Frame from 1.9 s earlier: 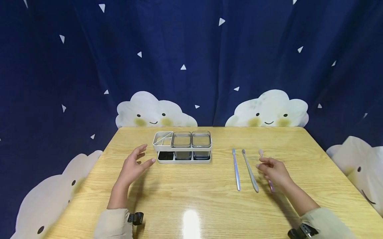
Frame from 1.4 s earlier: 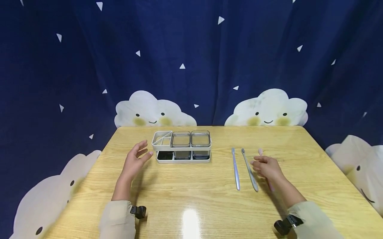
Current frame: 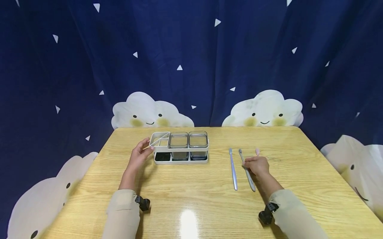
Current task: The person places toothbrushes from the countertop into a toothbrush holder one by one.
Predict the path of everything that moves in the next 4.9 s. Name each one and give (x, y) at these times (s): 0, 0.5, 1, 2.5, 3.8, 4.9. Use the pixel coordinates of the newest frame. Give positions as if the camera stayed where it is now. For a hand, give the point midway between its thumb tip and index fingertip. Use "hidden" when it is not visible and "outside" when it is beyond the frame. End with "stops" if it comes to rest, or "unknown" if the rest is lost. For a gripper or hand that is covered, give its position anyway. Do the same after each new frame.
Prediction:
gray toothbrush: (247, 171) (247, 170) (248, 171) (251, 155) (225, 139) (197, 122)
right hand: (246, 162) (244, 163) (245, 164) (250, 145) (226, 132) (200, 119)

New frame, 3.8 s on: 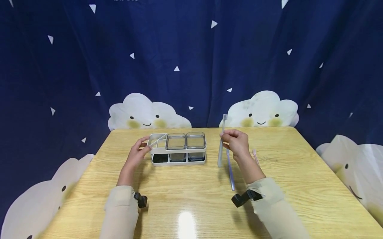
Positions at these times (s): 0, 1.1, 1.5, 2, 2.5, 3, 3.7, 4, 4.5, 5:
gray toothbrush: (222, 140) (194, 123) (184, 123) (171, 125) (167, 133) (163, 140) (160, 142) stops
right hand: (223, 133) (198, 120) (187, 117) (176, 119) (170, 127) (164, 134) (160, 136) stops

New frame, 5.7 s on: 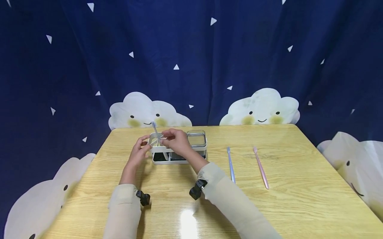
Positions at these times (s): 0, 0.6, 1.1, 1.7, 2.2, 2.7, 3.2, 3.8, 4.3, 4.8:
right hand: (164, 137) (179, 136) (197, 137) (215, 139) (231, 143) (235, 153) (233, 157) (231, 162) stops

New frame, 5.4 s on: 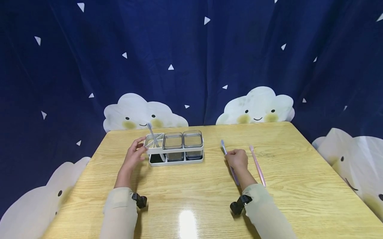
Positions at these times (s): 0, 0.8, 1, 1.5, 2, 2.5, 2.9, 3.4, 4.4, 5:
light blue toothbrush: (229, 163) (228, 153) (225, 151) (209, 142) (191, 137) (184, 128) (179, 123) (170, 123) (159, 136) (160, 138)
right hand: (228, 155) (226, 145) (223, 143) (207, 135) (191, 131) (184, 123) (181, 119) (173, 120) (160, 132) (161, 134)

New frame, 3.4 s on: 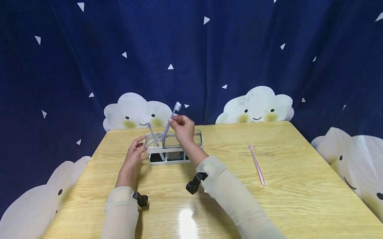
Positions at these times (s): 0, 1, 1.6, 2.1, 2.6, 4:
light blue toothbrush: (169, 122) (159, 136) (160, 137) stops
right hand: (172, 119) (160, 131) (161, 133) (159, 137) (160, 137) (162, 139)

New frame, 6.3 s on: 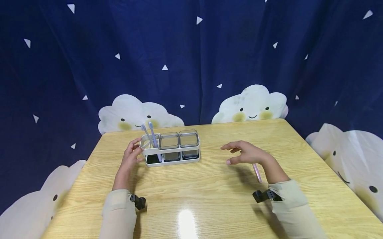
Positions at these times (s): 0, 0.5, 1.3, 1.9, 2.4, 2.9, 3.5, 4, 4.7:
pink toothbrush: (254, 166) (254, 166) (254, 166) (253, 162) (253, 162) (252, 159) (241, 144) (230, 141) (209, 140)
right hand: (225, 155) (242, 153) (254, 153) (251, 156) (250, 157) (250, 152) (239, 138) (229, 133) (209, 134)

